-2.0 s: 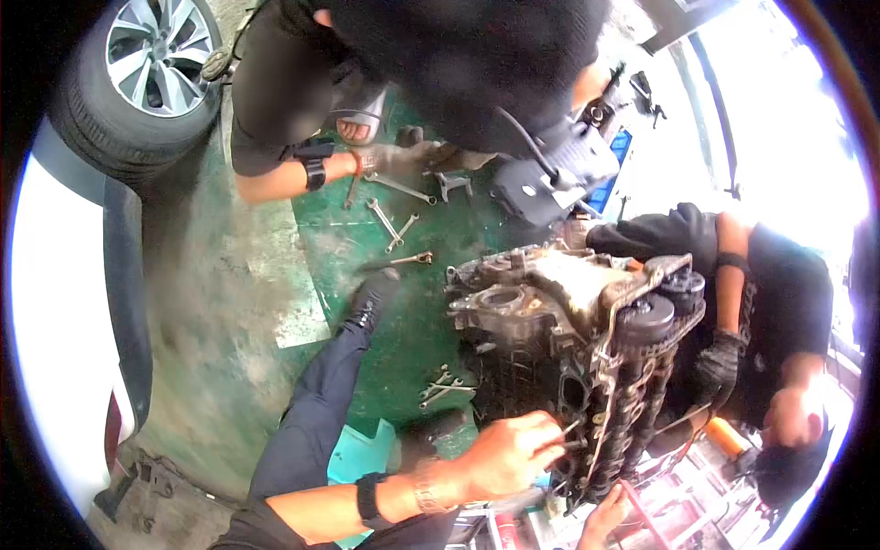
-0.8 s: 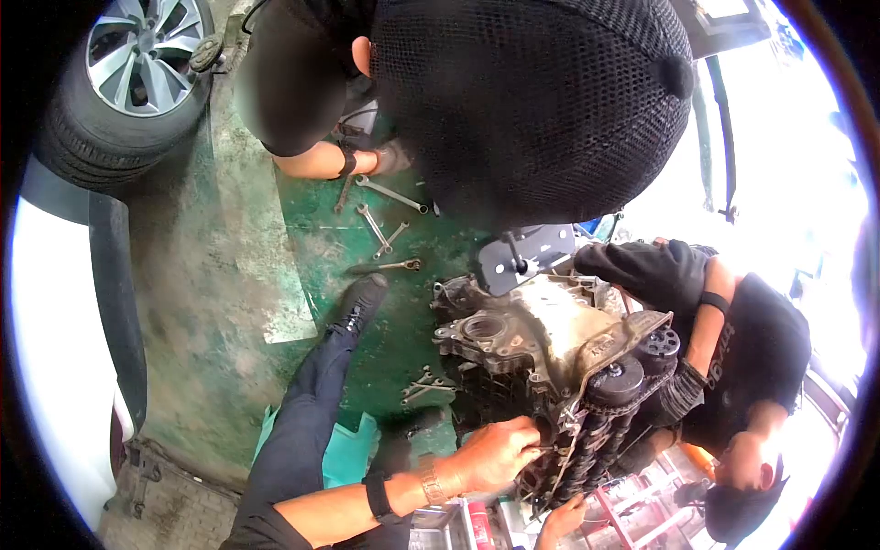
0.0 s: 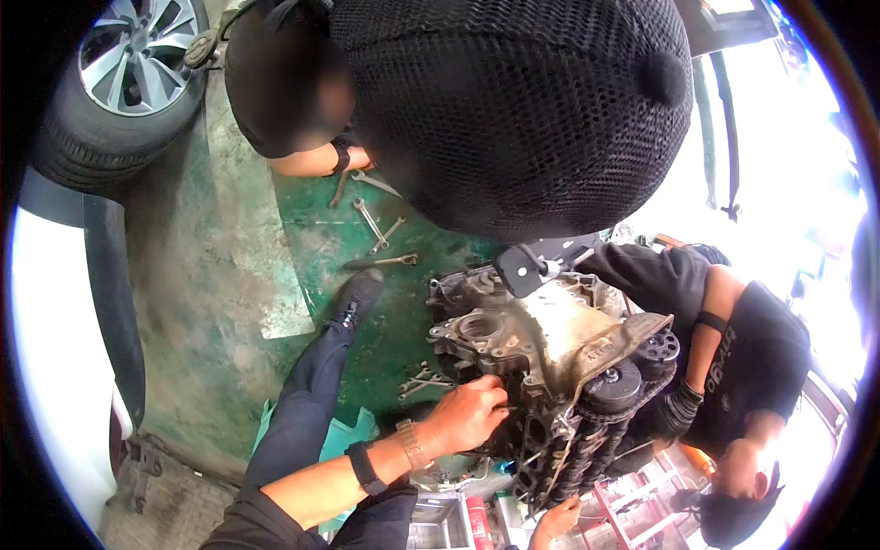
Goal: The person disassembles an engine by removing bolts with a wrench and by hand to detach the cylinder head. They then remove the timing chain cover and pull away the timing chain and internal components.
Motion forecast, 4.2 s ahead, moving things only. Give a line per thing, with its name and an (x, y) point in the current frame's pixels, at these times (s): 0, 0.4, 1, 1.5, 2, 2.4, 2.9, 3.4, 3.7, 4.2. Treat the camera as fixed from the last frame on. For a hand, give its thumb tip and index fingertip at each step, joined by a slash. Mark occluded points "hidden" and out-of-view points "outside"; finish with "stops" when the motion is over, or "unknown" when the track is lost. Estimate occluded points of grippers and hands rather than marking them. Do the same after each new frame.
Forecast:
dark steel bolt: (506, 407) (504, 399) (505, 397) (504, 398) (499, 398) (491, 393) (486, 397) (481, 401) (479, 403) (465, 434)
left hand: (504, 409)/(499, 402) (502, 404)/(499, 395) (500, 402)/(496, 394) (501, 402)/(495, 396) (493, 403)/(490, 394) (486, 395)/(482, 387) (479, 401)/(474, 396) (480, 402)/(471, 397) (475, 409)/(464, 407) (460, 437)/(455, 431)

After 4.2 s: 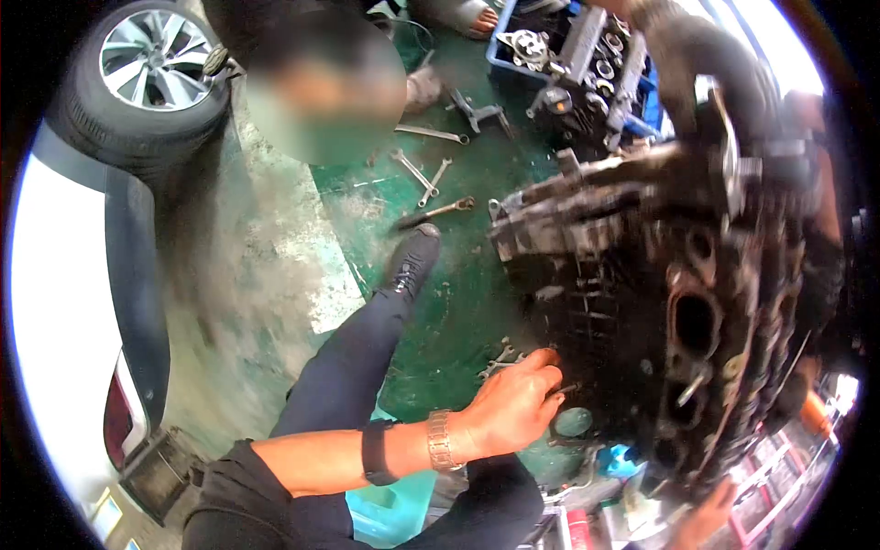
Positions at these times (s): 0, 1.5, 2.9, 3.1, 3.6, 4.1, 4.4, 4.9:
dark steel bolt: (565, 389) (563, 399) (546, 377) (549, 378) (552, 380) (553, 384) stops
left hand: (556, 396)/(548, 387) (551, 401)/(544, 390) (541, 380)/(536, 367) (542, 381)/(538, 368) (541, 381)/(537, 372) (546, 384)/(546, 369) stops
right hand: (726, 478)/(731, 476) (732, 471)/(734, 466) (737, 447)/(742, 443) stops

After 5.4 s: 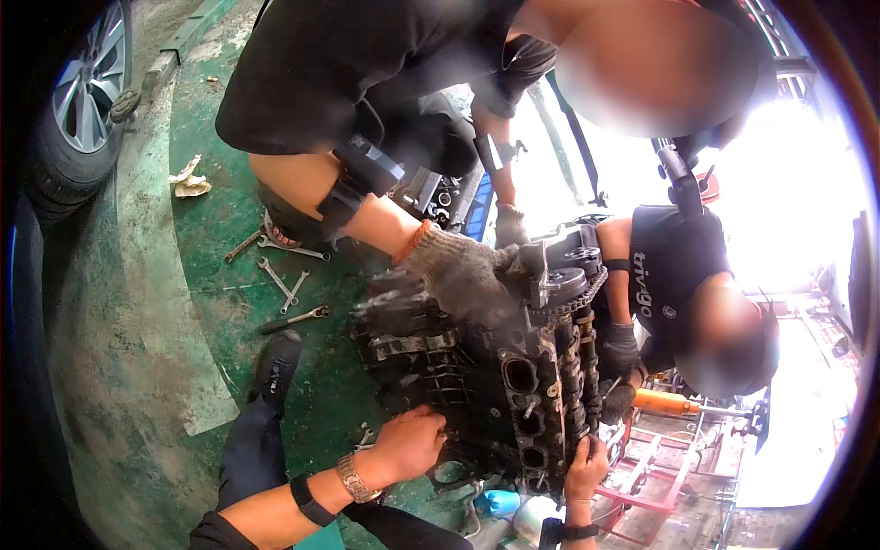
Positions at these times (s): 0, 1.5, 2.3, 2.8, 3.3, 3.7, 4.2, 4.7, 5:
dark steel bolt: (447, 432) (448, 432) (449, 432) (457, 419) (461, 426) (468, 434) stops
short dark steel bolt: hidden hidden hidden hidden (601, 436) (607, 442) (592, 461) stops
left hand: (443, 433)/(438, 426) (445, 433)/(439, 425) (446, 433)/(439, 427) (452, 422)/(446, 414) (462, 429)/(456, 420) (469, 435)/(464, 425) (470, 438)/(463, 427) (469, 431)/(461, 423) (467, 431)/(460, 423)
right hand: (585, 435)/(590, 433) (586, 434)/(590, 433) (586, 436)/(589, 433) (586, 436)/(590, 434) (596, 438)/(594, 435) (611, 444)/(607, 437) (582, 465)/(596, 456) (582, 465)/(589, 458) (595, 459)/(594, 456)

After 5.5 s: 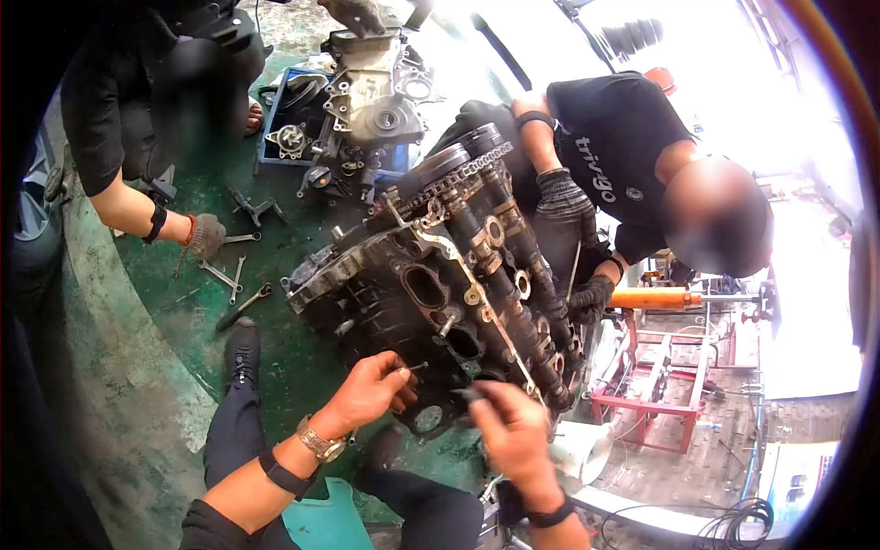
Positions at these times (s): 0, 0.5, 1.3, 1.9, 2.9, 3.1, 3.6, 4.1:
dark steel bolt: (415, 367) (404, 361) (385, 346) (378, 342) (354, 339) (351, 332) (357, 329) (375, 362)
short dark steel bolt: (465, 393) (387, 385) hidden hidden hidden hidden hidden hidden
left hand: (407, 368)/(408, 376) (392, 358)/(395, 365) (376, 344)/(380, 358) (370, 341)/(376, 357) (348, 337)/(351, 357) (343, 333)/(348, 352) (349, 331)/(353, 349) (368, 357)/(367, 372)
right hand: (480, 400)/(483, 385) (391, 402)/(399, 374) (515, 313)/(525, 293) (512, 308)/(527, 286) (495, 368)/(548, 333) (500, 369)/(554, 338) (499, 370)/(549, 340) (528, 366)/(554, 328)

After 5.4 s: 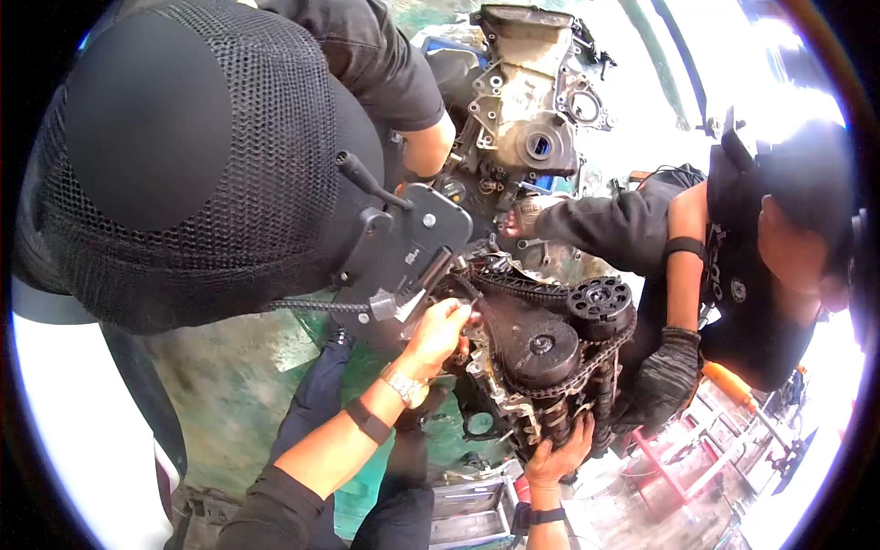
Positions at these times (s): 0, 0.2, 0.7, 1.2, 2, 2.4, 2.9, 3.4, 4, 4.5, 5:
dark steel bolt: (474, 304) (479, 301) (395, 358) (405, 402) (402, 404) (402, 404) (397, 401) stops
left hand: (469, 303)/(473, 315) (472, 304)/(476, 315) (390, 360)/(396, 372) (396, 401)/(400, 412) (394, 405)/(397, 415) (395, 403)/(398, 414) (392, 401)/(394, 412) (388, 398)/(389, 409) stops

